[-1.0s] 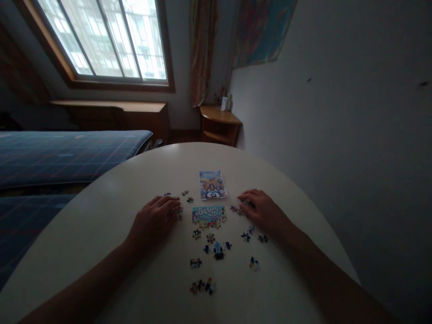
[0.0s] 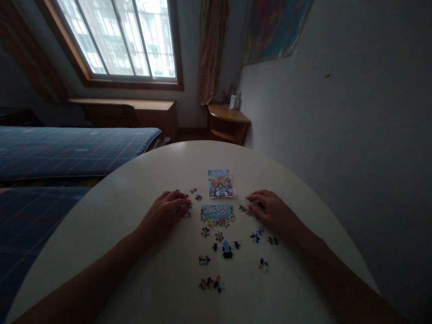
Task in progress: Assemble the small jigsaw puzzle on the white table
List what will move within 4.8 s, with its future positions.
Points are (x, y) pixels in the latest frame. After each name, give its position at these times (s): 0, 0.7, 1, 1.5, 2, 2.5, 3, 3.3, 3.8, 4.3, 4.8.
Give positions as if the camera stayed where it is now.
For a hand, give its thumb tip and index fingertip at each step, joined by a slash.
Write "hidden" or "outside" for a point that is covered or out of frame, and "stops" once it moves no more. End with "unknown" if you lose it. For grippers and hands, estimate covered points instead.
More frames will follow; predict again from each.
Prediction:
left hand: (187, 206)/(191, 204) (187, 205)/(188, 205) (187, 206)/(188, 205) (188, 206)/(189, 205) (191, 206)/(192, 206) (190, 203)/(193, 205) (185, 216)/(186, 214) (185, 216)/(185, 216) (185, 218)/(185, 220) (182, 211)/(184, 210) (184, 205)/(190, 197)

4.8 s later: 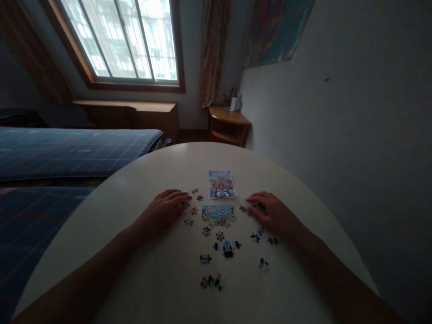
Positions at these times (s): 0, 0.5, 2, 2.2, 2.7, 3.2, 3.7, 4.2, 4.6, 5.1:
small greenish jigsaw piece: (195, 191) (196, 190) (204, 218) (205, 218) (208, 221) stops
left hand: (185, 205)/(191, 198) (190, 204)/(196, 192) (200, 217)/(204, 219) (201, 217)/(206, 220) (206, 222)/(208, 222) (199, 230)/(207, 227) (197, 231)/(209, 226) (200, 239)/(206, 240) (201, 234)/(205, 234) (198, 231)/(206, 225)
right hand: (249, 208)/(245, 202) (247, 209)/(244, 204) (219, 222)/(213, 216) (214, 222)/(208, 215) (211, 226)/(208, 223) (211, 230)/(207, 227) (224, 223)/(217, 223) (225, 224)/(219, 225) (225, 224)/(219, 224) (206, 236)/(206, 231)

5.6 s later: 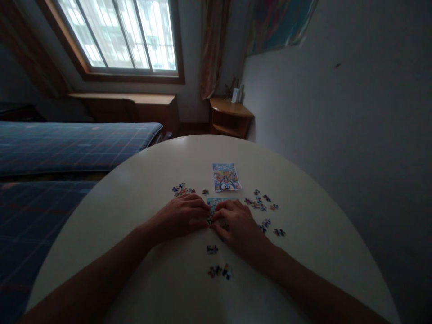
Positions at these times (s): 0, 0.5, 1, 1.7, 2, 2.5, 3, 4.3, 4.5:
left hand: (207, 224)/(210, 219) (208, 222)/(209, 219) (207, 221)/(210, 219) (207, 223)/(211, 219) (194, 211)/(199, 202) (199, 212)/(207, 193) (198, 208)/(207, 195) (198, 204)/(203, 202) (198, 201)/(200, 201)
right hand: (213, 225)/(212, 222) (214, 223)/(213, 220) (213, 223)/(211, 222) (233, 214)/(226, 212) (233, 214)/(226, 214) (233, 215)/(227, 215) stops

